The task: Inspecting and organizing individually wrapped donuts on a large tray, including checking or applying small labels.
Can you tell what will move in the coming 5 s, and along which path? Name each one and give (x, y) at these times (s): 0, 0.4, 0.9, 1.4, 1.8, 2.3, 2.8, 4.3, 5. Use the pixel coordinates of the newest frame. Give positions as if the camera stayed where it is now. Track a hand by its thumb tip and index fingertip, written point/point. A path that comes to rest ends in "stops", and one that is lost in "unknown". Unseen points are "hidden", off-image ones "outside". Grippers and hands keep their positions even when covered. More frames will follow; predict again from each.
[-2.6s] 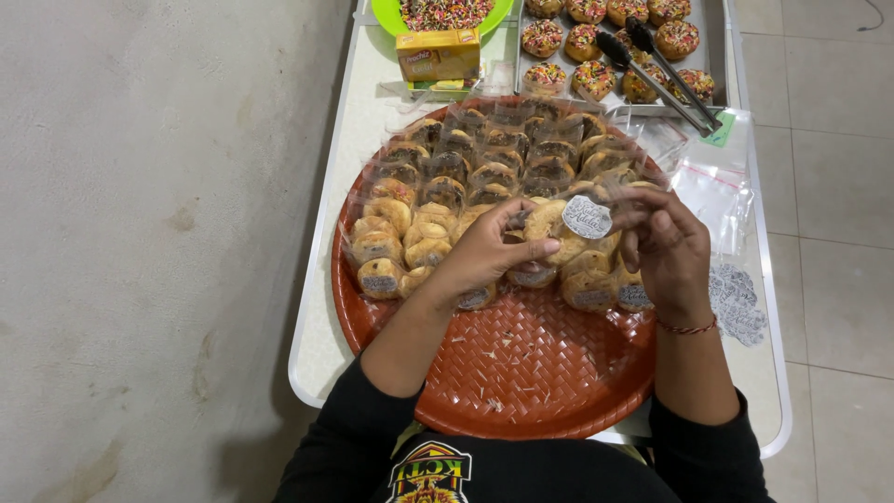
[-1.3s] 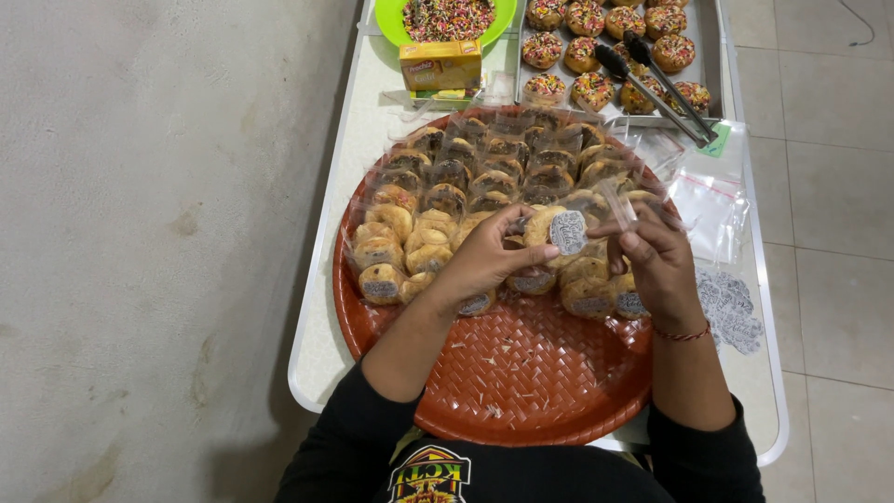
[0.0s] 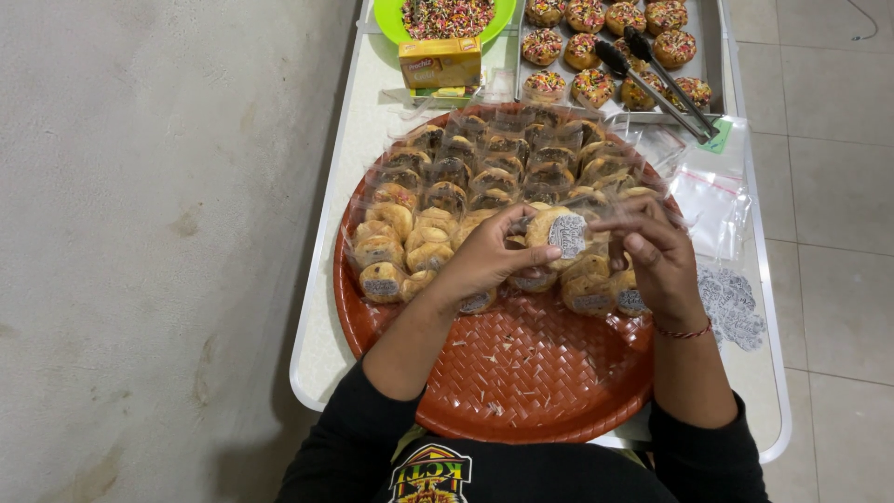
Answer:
wrapped plain donut: (555, 233) (555, 233) (555, 241) (564, 233) (543, 264) (534, 285) (531, 274) (535, 267) (534, 252)
wrapped plain donut: hidden hidden hidden hidden (535, 219) (535, 219) (535, 219) (552, 189) (594, 224)
small black-and-white label: (566, 235) (566, 234) (563, 244) (565, 242) (550, 273) hidden hidden hidden (532, 262)
left hand: (546, 252)/(536, 227) (548, 250)/(537, 225) (555, 265)/(545, 239) (559, 257)/(552, 227) (527, 224)/(522, 199) (547, 359)/(531, 333) (546, 346)/(531, 322) (545, 327)/(536, 301) (551, 322)/(536, 307)
right hand: (632, 238)/(598, 221) (630, 238)/(598, 213) (614, 244)/(588, 222) (580, 259)/(612, 181) (571, 274)/(572, 211) (545, 297)/(543, 263) (541, 289)/(551, 270) (572, 184)/(582, 178) (632, 211)/(640, 211)

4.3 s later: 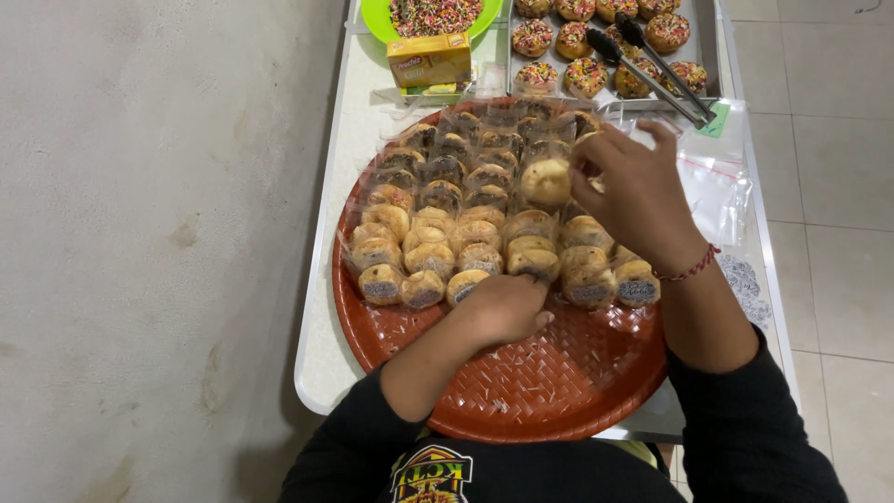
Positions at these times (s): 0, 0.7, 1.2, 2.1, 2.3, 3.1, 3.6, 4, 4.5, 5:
wrapped plain donut: (546, 182) (588, 216) (598, 239) (569, 309) (565, 313) (577, 332) (566, 323) (559, 333) (552, 344) (554, 347)
left hand: (546, 322)/(536, 295) (552, 317)/(536, 301) (569, 320)/(542, 315) (560, 343)/(586, 291) (559, 345)/(587, 296) (564, 360)/(596, 315) (558, 351)/(586, 310) (548, 354)/(566, 326) (541, 363)/(554, 341) (545, 364)/(564, 343)
right hand: (566, 175)/(576, 169) (627, 201)/(635, 200) (640, 240)/(644, 238) (660, 243)/(657, 229) (664, 241)/(662, 236) (681, 220)/(686, 237) (730, 230)/(745, 245) (839, 247)/(866, 262) (893, 244)/outside (846, 224)/(866, 228)

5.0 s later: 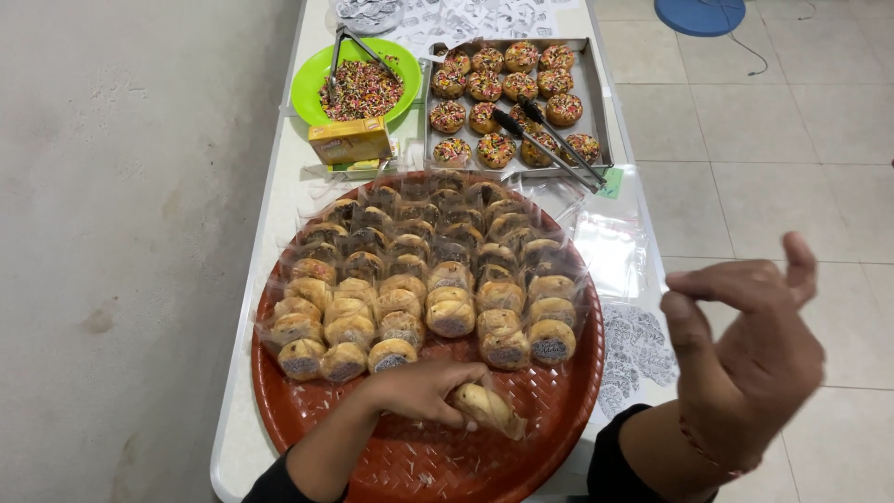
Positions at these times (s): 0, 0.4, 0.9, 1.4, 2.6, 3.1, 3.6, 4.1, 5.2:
wrapped plain donut: (483, 407) (481, 403) (476, 406) (484, 396) (448, 344) (451, 347) (456, 350) (455, 345) (452, 338)
small black-and-white label: hidden hidden hidden hidden (496, 314) (483, 337) (484, 344) (477, 338) (460, 344)
left hand: (471, 427)/(491, 402) (466, 423)/(490, 398) (467, 432)/(496, 400) (475, 429)/(497, 371) (432, 360)/(440, 311) (430, 353)/(445, 314) (437, 359)/(454, 318) (438, 362)/(445, 322) (436, 351)/(436, 317)
right hand: (669, 295)/(684, 299) (680, 267)/(679, 264) (639, 351)/(640, 330) (631, 355)/(638, 339) (503, 300)/(516, 266) (495, 322)/(498, 282) (492, 325)/(495, 286) (528, 301)/(509, 291) (521, 319)/(491, 308)

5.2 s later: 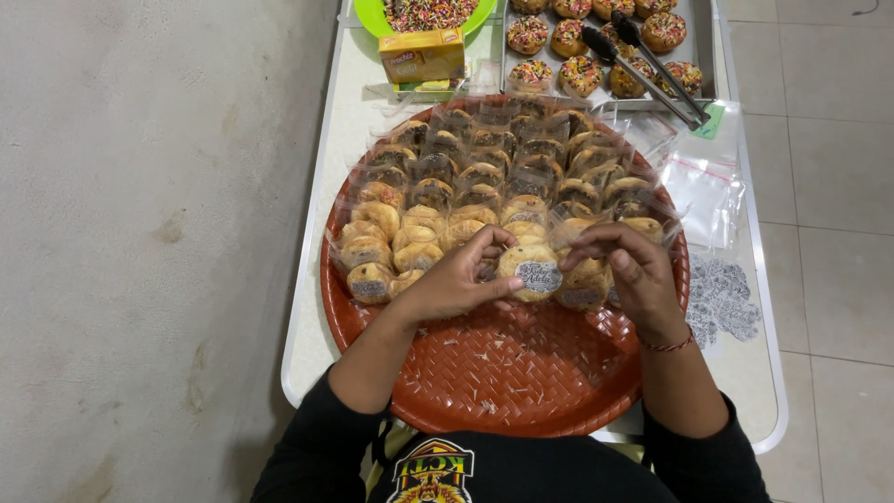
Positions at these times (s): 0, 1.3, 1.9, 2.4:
small black-and-white label: (538, 277) (526, 293) hidden hidden
left hand: (510, 281)/(508, 249) (506, 295)/(495, 286) (538, 325)/(526, 326) (538, 318)/(535, 302)
right hand: (617, 252)/(576, 241) (543, 289)/(537, 241) (535, 274)/(527, 231) (555, 265)/(561, 219)

